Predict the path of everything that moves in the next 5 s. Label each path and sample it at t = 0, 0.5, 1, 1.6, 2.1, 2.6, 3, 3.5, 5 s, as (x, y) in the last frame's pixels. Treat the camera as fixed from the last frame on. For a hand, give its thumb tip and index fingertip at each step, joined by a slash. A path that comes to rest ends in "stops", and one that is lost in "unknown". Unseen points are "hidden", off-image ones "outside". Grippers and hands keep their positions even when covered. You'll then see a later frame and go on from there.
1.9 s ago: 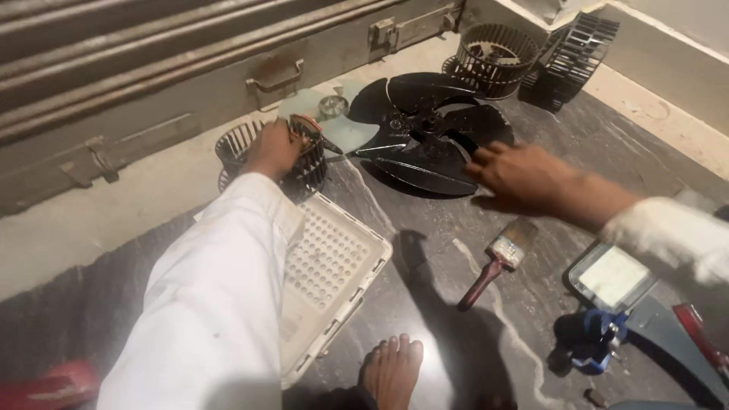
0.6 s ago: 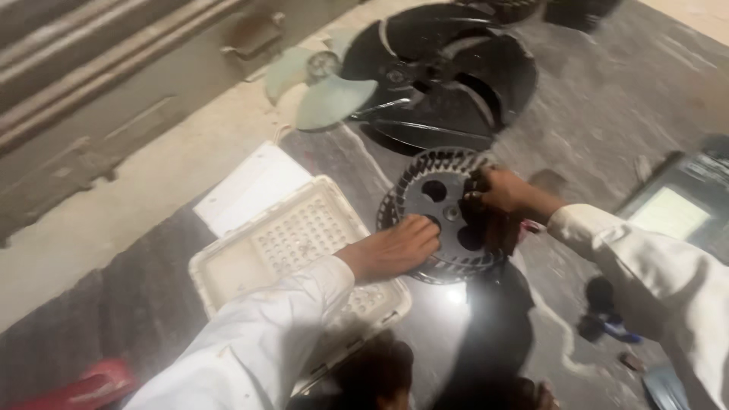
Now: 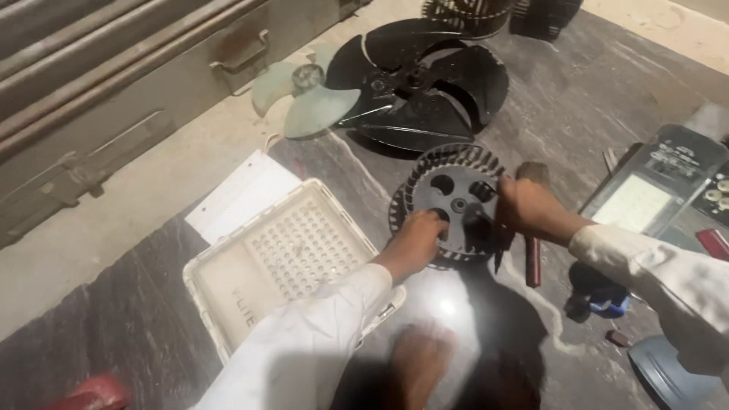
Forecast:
dark gray blower wheel with four holes: (453, 206) (458, 195) (486, 188) (479, 187) stops
orange-handled pliers: (501, 240) (583, 142) (593, 143) stops
blue oil can with long spout: (599, 290) (599, 290) (599, 290) (599, 277) (618, 265) (618, 228) (619, 227) (619, 229) (591, 227)
left hand: (430, 242)/(443, 239) (439, 241)/(441, 220) (528, 243)/(506, 194) (460, 169)/(419, 136) (442, 174)/(420, 159) (436, 178)/(424, 158) (439, 178)/(421, 159) (443, 180)/(420, 157) (441, 159)/(422, 161)
right hand: (504, 209)/(507, 188) (595, 135)/(614, 126) (610, 239)/(661, 230) (582, 290)/(565, 304) (663, 261)/(636, 276) (599, 194)/(599, 233) (596, 192)/(594, 226) (600, 197)/(592, 226) (575, 200)/(571, 224)

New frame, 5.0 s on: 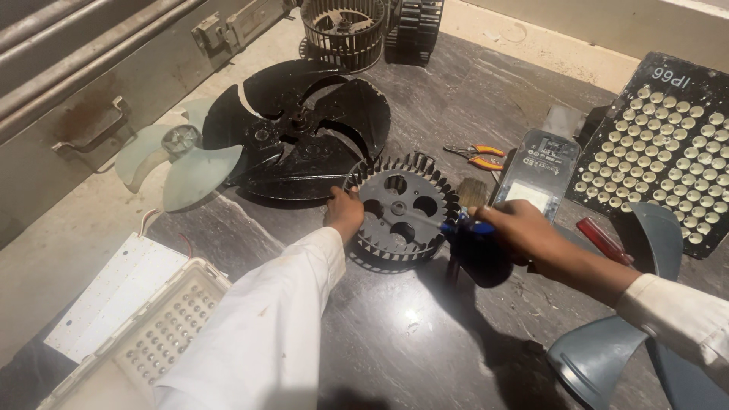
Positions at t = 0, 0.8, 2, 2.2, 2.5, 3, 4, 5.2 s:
blue oil can with long spout: (478, 249) (467, 227) (534, 254) (532, 255) (528, 254) (514, 270) (530, 332) (530, 332)
paintbrush with red handle: (468, 208) (468, 208) (468, 208) (468, 208) (468, 208) (468, 208) (465, 226) (424, 164)
left hand: (354, 188)/(338, 192) (351, 188)/(335, 192) (349, 188)/(336, 191) (349, 188)/(336, 190) (349, 188)/(336, 191) (350, 188)/(333, 189) (353, 204)/(342, 186) (356, 181)/(344, 186)
right hand: (475, 210)/(479, 231) (441, 183)/(460, 202) (511, 210)/(528, 232) (506, 213)/(523, 236) (502, 209)/(526, 240) (560, 256)/(546, 277) (457, 293)/(447, 285) (437, 184)/(429, 180)

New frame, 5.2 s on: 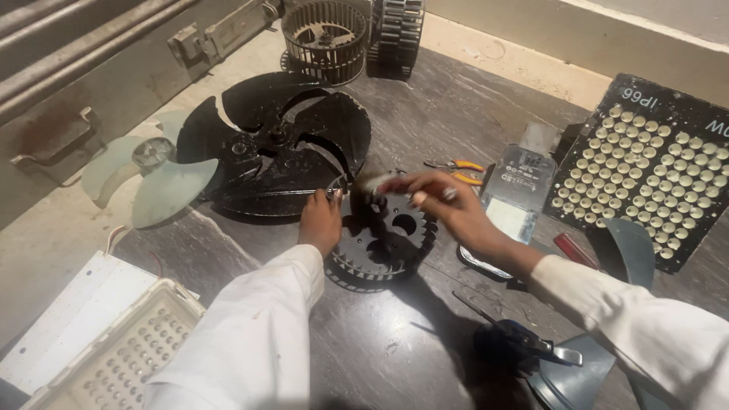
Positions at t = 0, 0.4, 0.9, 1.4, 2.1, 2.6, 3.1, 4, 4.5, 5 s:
paintbrush with red handle: (399, 184) (394, 225) (406, 210) (385, 237) (393, 218) (401, 201) (394, 230) (428, 203) (392, 212) (402, 205)
left hand: (339, 193)/(326, 198) (339, 196)/(329, 197) (343, 197)/(339, 199) (339, 196)/(340, 199) (337, 197)/(339, 197) (341, 195)/(341, 197) (338, 191)/(339, 190) (340, 193)/(344, 195) (342, 184)/(344, 187) (343, 185)/(346, 193)
right hand: (418, 199)/(410, 195) (408, 221)/(395, 217) (426, 227)/(410, 220) (412, 244)/(396, 239) (419, 217)/(405, 213) (419, 207)/(407, 203) (421, 220)/(408, 219) (438, 214)/(427, 199) (394, 219)/(386, 210) (410, 209)/(400, 205)

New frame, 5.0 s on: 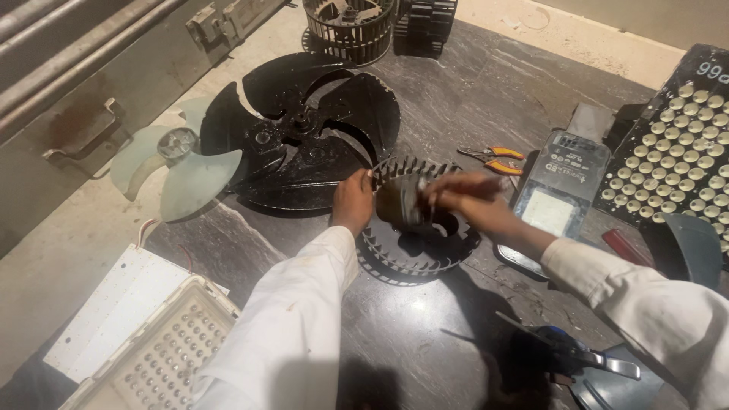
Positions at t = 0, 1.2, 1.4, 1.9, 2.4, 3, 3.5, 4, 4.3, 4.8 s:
paintbrush with red handle: (433, 196) (424, 206) (445, 209) (448, 189) (448, 188) (445, 207) (453, 215) (448, 172) (419, 182) (458, 203)
right hand: (441, 198)/(430, 194) (438, 206)/(426, 199) (443, 205)/(430, 210) (435, 190)/(431, 192) (437, 182)/(436, 187) (430, 195)/(426, 200) (450, 204)/(440, 210) (435, 189)/(435, 196) (411, 190)/(408, 193) (449, 196)/(445, 206)

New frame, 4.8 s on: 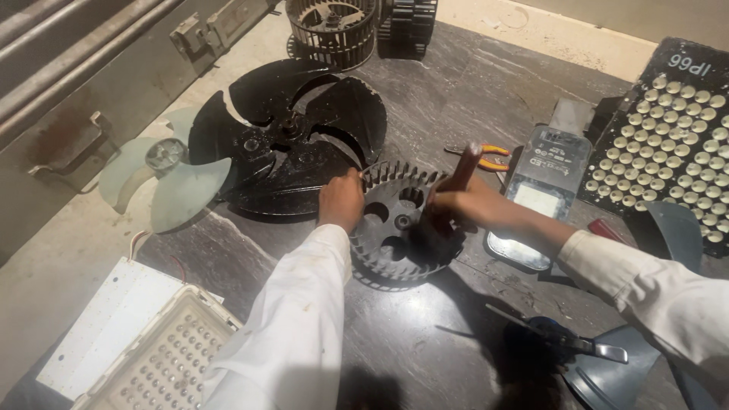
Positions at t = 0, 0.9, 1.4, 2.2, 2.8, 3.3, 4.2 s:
dark gray blower wheel with four holes: (406, 223) (407, 228) (410, 233) (410, 224) (406, 224) (409, 213) (414, 201)
paintbrush with red handle: (448, 202) (452, 203) (437, 197) (456, 190) (435, 180) (456, 176) (444, 176)
left hand: (359, 175)/(354, 182) (361, 178)/(354, 184) (374, 194)/(360, 194) (368, 191)/(357, 193) (366, 192)/(353, 192) (362, 195)/(351, 189) (374, 196)/(359, 181)
right hand: (439, 195)/(436, 205) (439, 205)/(433, 213) (432, 187)/(425, 196) (449, 191)/(442, 198) (430, 180)/(422, 182) (444, 165)/(442, 179) (435, 175)/(439, 177)

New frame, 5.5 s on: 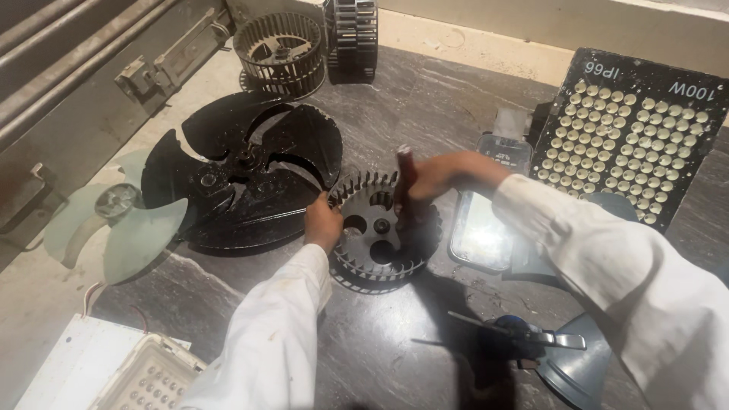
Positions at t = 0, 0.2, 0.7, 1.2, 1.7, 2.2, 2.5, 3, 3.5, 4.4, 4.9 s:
dark gray blower wheel with four holes: (383, 230) (383, 230) (387, 231) (383, 229) (384, 230) (385, 230) (385, 231) (387, 235) (361, 164) (398, 206) (395, 214)
paintbrush with red handle: (407, 191) (393, 201) (388, 215) (398, 220) (394, 221) (401, 210) (416, 190) (430, 189) (507, 99) (454, 162) (438, 188)
left hand: (338, 207)/(328, 194) (338, 206)/(329, 192) (340, 206)/(329, 192) (339, 205)/(328, 198) (338, 205)/(328, 198) (338, 206)/(328, 197) (342, 206)/(331, 199) (344, 206)/(336, 195) (374, 175)/(411, 149) (368, 187)/(348, 157) (359, 215)/(341, 199)
right hand: (410, 211)/(396, 215) (393, 206)/(389, 197) (386, 225)/(375, 217) (409, 244)/(397, 242) (404, 247)/(395, 246) (393, 214)/(386, 209) (411, 186)/(411, 187) (420, 190)/(417, 192) (499, 89)/(495, 94) (444, 158)/(442, 156) (429, 181)/(425, 180)

